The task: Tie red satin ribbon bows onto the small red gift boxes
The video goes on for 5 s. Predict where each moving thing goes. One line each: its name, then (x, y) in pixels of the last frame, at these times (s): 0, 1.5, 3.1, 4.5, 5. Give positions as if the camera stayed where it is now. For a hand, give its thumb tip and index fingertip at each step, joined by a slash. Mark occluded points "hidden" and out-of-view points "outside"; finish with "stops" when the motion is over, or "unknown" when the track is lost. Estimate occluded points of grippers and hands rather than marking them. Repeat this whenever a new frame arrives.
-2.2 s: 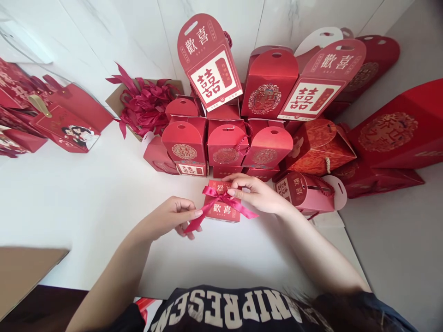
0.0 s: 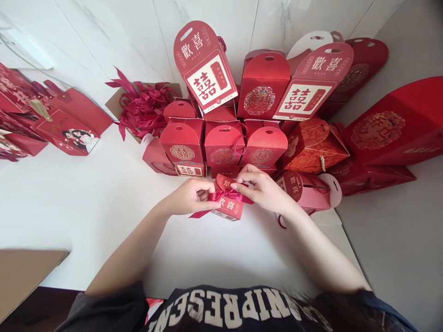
left hand: (221, 204)/(209, 204) (217, 194)/(202, 200) unknown

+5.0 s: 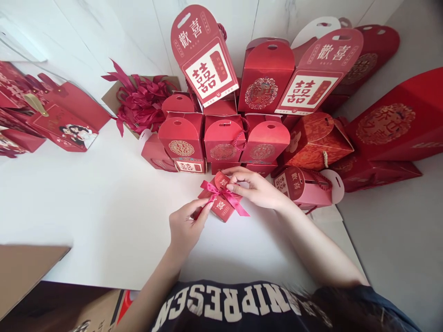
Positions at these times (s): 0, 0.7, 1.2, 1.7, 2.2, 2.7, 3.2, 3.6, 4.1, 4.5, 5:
small red gift box with ribbon bow: (220, 196) (223, 197) (222, 196) (225, 196) (227, 196) (228, 197) (230, 200) (230, 199) (229, 198) (229, 197) (224, 195)
red satin ribbon bow: (220, 192) (223, 193) (223, 192) (226, 193) (226, 193) (228, 194) (232, 193) (232, 192) (230, 192) (228, 192) (223, 192)
left hand: (210, 207)/(211, 202) (201, 209)/(206, 215) (208, 202)/(210, 214) (208, 202)/(210, 214) (208, 203)/(207, 214) (200, 194)/(194, 191) (231, 190)/(230, 191) (230, 190)/(229, 191) (229, 190)/(227, 192) (216, 189)/(216, 186) (217, 194)/(207, 199)
right hand: (229, 187)/(231, 192) (230, 186)/(236, 194) (232, 190)/(235, 194) (238, 187)/(238, 190) (233, 177)/(244, 190) (239, 167)/(239, 187) (234, 182)/(241, 193) (234, 180)/(246, 189) (234, 173)/(239, 185) (255, 179)/(259, 187) (233, 200)/(238, 191)

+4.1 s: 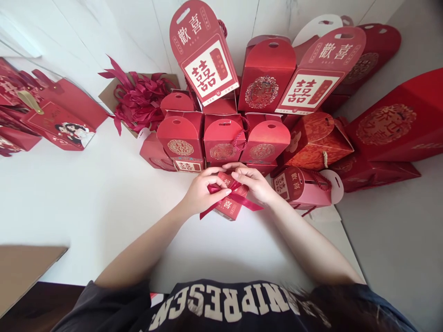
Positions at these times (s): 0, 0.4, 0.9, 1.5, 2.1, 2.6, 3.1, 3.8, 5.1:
small red gift box with ribbon bow: (228, 198) (229, 197) (224, 196) (221, 195) (224, 195) (223, 196) (219, 195) (213, 192) (219, 194)
red satin ribbon bow: (230, 192) (228, 192) (223, 192) (219, 192) (222, 191) (222, 191) (218, 190) (213, 185) (217, 188)
left hand: (229, 190)/(226, 192) (216, 189)/(216, 186) (217, 195)/(207, 200) (215, 183)/(197, 194) (214, 187)/(203, 197) (213, 188)/(200, 196) (211, 187)/(201, 195) (207, 176)/(198, 182) (207, 182)/(199, 188)
right hand: (234, 173)/(239, 185) (255, 179)/(259, 187) (232, 201)/(238, 191) (232, 192)/(233, 196) (239, 190)/(247, 190) (233, 196)/(241, 201) (233, 199)/(240, 202) (235, 193)/(245, 198) (230, 190)/(241, 198)

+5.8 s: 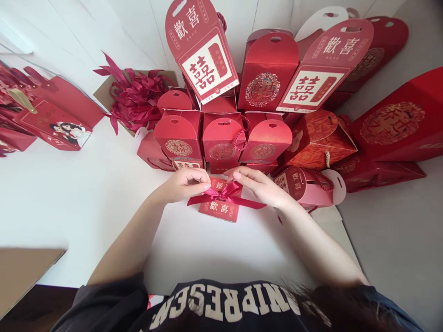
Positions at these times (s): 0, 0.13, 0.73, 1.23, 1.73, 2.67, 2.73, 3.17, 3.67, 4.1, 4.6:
left hand: (210, 186)/(201, 194) (210, 186)/(199, 193) (211, 187)/(198, 196) (216, 191)/(194, 201) (207, 176)/(193, 187) (218, 193)/(204, 199) (218, 192)/(204, 200) (218, 194)/(201, 197) (215, 207)/(207, 196) (199, 221)/(208, 174) (204, 212)/(216, 173)
right hand: (234, 174)/(227, 181) (229, 185)/(229, 191) (233, 189)/(239, 196) (238, 195)/(249, 207) (239, 207)/(250, 220) (236, 221)/(227, 220) (222, 229)/(215, 227) (223, 230)/(200, 227) (246, 273)/(227, 269) (244, 199)/(245, 190) (244, 208)/(249, 221)

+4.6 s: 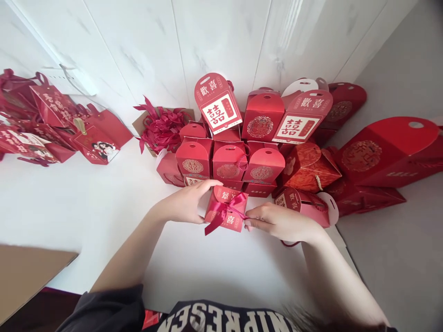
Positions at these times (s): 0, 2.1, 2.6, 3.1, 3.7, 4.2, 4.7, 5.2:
small red gift box with ribbon bow: (226, 208) (51, 166) (60, 166) (60, 166) (60, 166) (60, 166) (60, 166) hidden
red satin ribbon bow: (226, 206) (35, 158) (44, 156) (44, 156) (44, 156) (44, 156) (44, 156) hidden
small red gift box with cord handles: (169, 169) (169, 169) (168, 168) (179, 205) (228, 198) (157, 184) (170, 161) (173, 160)
small red gift box with cord handles: (307, 207) (307, 207) (307, 207) (307, 207) (307, 207) (303, 208) (290, 208) (227, 209)
left hand: (211, 221)/(223, 187) (101, 157)/(79, 157) (163, 163)/(156, 169) (178, 199)/(180, 194) (214, 192)/(217, 186) (140, 174)/(139, 176) (172, 165)/(160, 147) (222, 205)/(225, 190)
right hand: (247, 219)/(252, 233) (247, 220)/(246, 218) (253, 217)/(254, 217) (255, 215)/(254, 212) (249, 200)/(241, 193) (333, 192)/(342, 203) (310, 203)/(318, 214) (245, 192)/(251, 204)

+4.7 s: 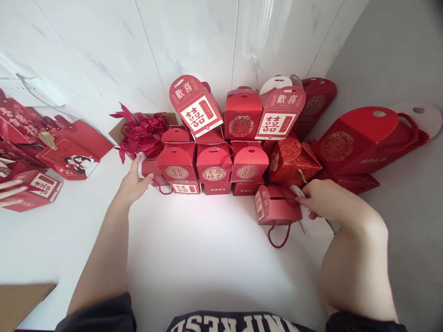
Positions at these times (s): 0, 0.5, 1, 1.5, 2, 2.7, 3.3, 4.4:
small red gift box with cord handles: (279, 205) (217, 214) (212, 216) (220, 211) (215, 213) (215, 207) (227, 195) (228, 217)
left hand: (156, 174)/(141, 156) (210, 212)/(212, 196) (200, 203)/(198, 213) (202, 204)/(194, 220) (212, 231)/(220, 222) (202, 222)/(207, 190) (181, 187)/(162, 196) (219, 225)/(228, 214)
right hand: (296, 199)/(305, 208) (232, 195)/(239, 206) (220, 233)/(210, 227) (251, 223)/(247, 235) (235, 211)/(219, 198) (235, 204)/(236, 213) (262, 193)/(271, 203) (235, 198)/(228, 197)

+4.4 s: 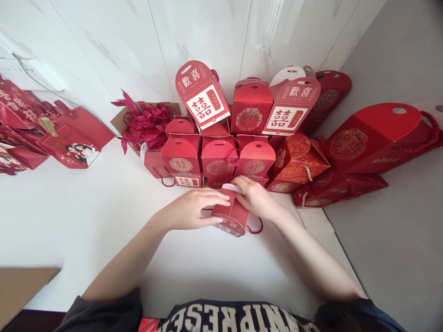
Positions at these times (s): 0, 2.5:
small red gift box with cord handles: (230, 211) (221, 203)
left hand: (222, 218)/(231, 208) (166, 172)/(169, 170)
right hand: (238, 192)/(231, 191) (222, 210)/(216, 205)

